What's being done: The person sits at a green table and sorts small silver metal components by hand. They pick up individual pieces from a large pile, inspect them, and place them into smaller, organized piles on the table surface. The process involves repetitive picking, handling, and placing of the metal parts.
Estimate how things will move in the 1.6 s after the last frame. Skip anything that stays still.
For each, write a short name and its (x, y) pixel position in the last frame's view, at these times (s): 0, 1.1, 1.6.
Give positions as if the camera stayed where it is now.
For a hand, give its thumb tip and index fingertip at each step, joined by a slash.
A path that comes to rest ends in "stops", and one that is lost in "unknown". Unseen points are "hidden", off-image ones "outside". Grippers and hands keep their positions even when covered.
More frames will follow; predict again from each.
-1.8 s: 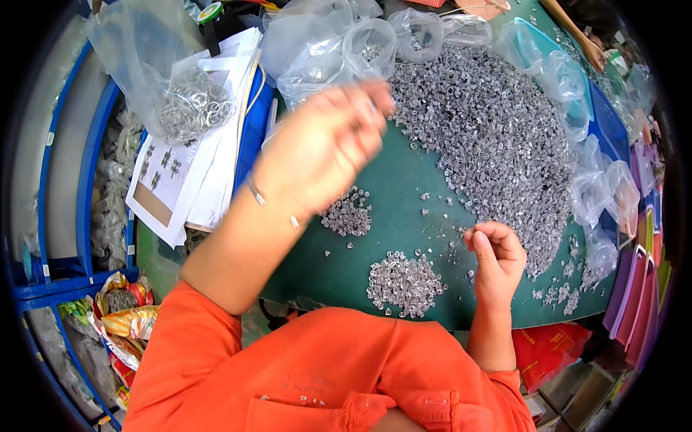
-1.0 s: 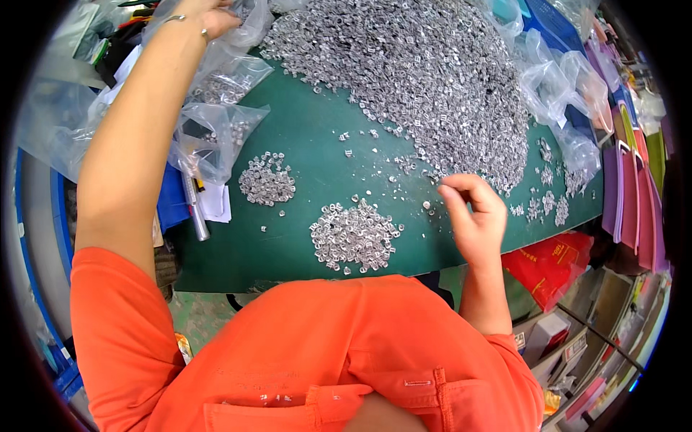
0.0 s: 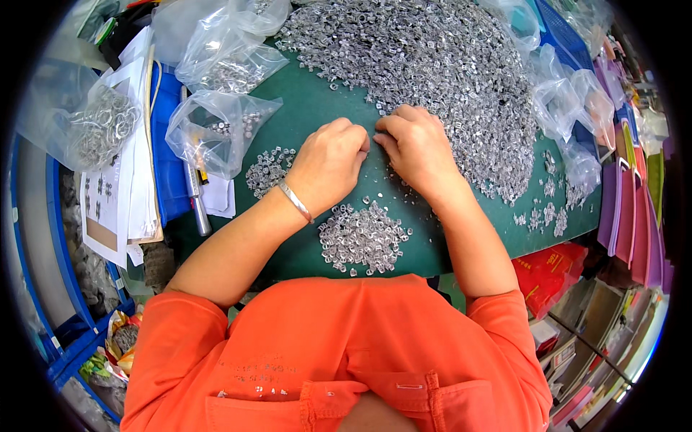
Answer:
right hand: (385, 136)/(385, 132) outside (417, 170)/(410, 159)

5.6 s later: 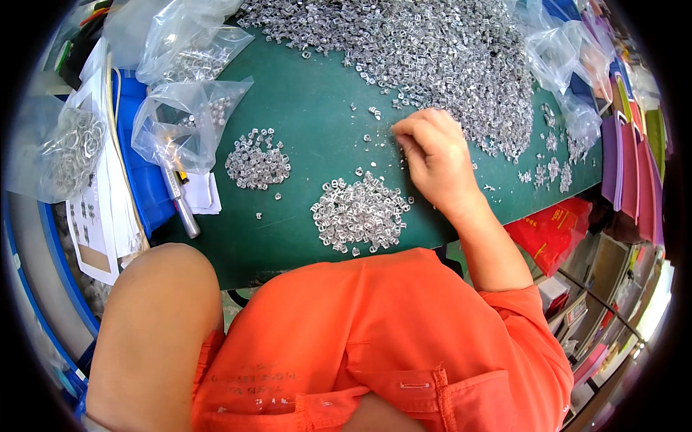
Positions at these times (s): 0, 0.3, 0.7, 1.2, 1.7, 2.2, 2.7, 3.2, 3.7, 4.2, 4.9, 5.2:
right hand: (403, 136)/(400, 131) (377, 141)/(373, 134) (363, 167)/(362, 161) (406, 110)/(405, 108) (356, 136)/(361, 132) (393, 108)/(393, 97) (414, 116)/(414, 110) (400, 132)/(401, 124) (430, 125)/(431, 118) (421, 128)/(419, 121) (420, 127)/(419, 123) (408, 126)/(405, 121)

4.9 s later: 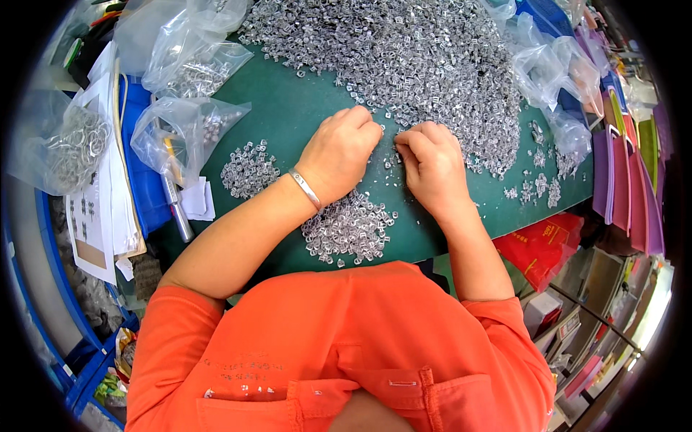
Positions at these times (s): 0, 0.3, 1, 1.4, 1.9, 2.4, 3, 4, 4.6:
small silver metal piece: hidden hidden hidden hidden (393, 151) (383, 163) (439, 135) hidden hidden
left hand: (369, 140)/(374, 137) (349, 134)/(353, 126) (323, 149)/(324, 143) (325, 147)/(329, 139) (357, 142)/(366, 131) (372, 165)/(375, 157) (363, 168)/(366, 155) (337, 163)/(337, 154) (362, 151)/(372, 139)
right hand: (406, 145)/(406, 141) (395, 144)/(392, 139) outside (435, 118)/(420, 108) (399, 151)/(401, 149) (384, 169)/(399, 156) (446, 136)/(446, 129) outside (404, 163)/(405, 155)

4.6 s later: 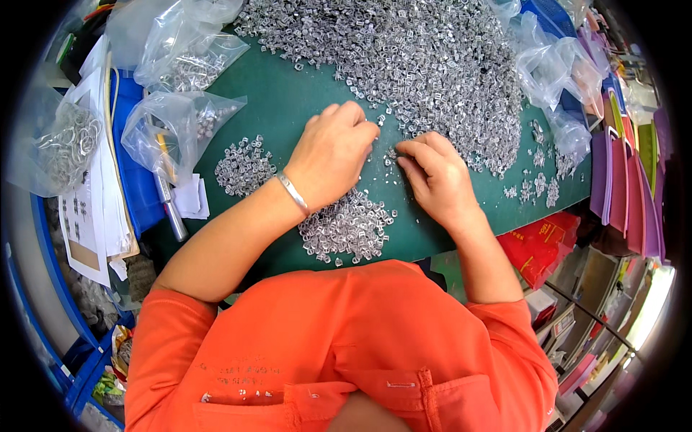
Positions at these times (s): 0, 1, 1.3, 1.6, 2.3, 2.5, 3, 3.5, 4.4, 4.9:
small silver metal piece: hidden hidden hidden (402, 160) (393, 163) (384, 165) (395, 172) (405, 180) hidden hidden
small silver metal piece: hidden hidden hidden hidden (376, 163) (377, 162) (387, 170) (397, 177) hidden hidden
left hand: (360, 147)/(370, 134) (371, 158)/(374, 149) (371, 164)/(375, 156) (371, 159)/(375, 152) (365, 158)/(365, 147) (366, 159)/(365, 148) (381, 177)/(383, 164) (385, 182)/(387, 162) (382, 177)/(383, 170) (368, 174)/(368, 167)
right hand: (403, 160)/(404, 152) (404, 157)/(406, 154) (401, 153)/(402, 148) (404, 163)/(414, 143) (401, 166)/(393, 151) (387, 174)/(384, 157) (396, 182)/(400, 174) (399, 183)/(418, 172) (397, 186)/(399, 174) (576, 150)/(579, 148)

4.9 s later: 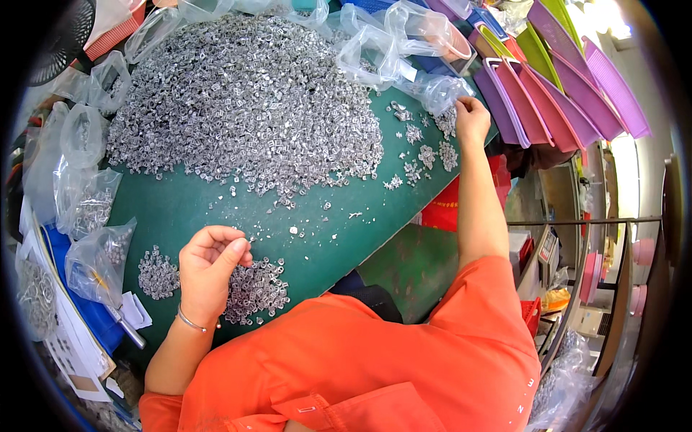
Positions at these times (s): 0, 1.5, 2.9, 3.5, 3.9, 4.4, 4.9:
left hand: (239, 241)/(239, 235) (250, 232)/(248, 213) (245, 244)/(235, 214) (246, 246)/(236, 222) (232, 249)/(228, 243) (151, 275)/(150, 270) (241, 274)/(235, 268)
right hand: (458, 102)/(459, 98) (275, 232)/(273, 200) (420, 166)/(420, 162) (259, 242)/(256, 236) (298, 203)/(295, 200) (318, 216)/(316, 211) (265, 269)/(264, 264)

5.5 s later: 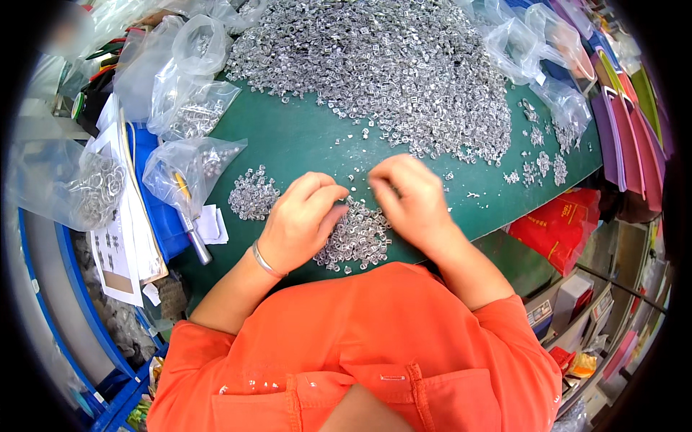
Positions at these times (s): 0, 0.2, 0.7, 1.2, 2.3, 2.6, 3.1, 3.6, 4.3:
small silver metal piece: hidden hidden (367, 136) (359, 169) hidden hidden hidden hidden hidden
left hand: (336, 205)/(339, 193) (326, 185)/(329, 181) (250, 186)/(253, 179) (346, 185)/(341, 173) (351, 177)/(348, 174) (328, 177)/(326, 175) (337, 114)/(336, 111) (325, 126)/(323, 124) (329, 111)/(331, 109)
right hand: (377, 181)/(379, 178) (414, 168)/(414, 164) (376, 140)/(376, 137) (366, 173)/(368, 161) (387, 144)/(380, 137) (393, 142)/(395, 136) (392, 123)/(393, 120) (361, 124)/(357, 120) (397, 134)/(393, 129)

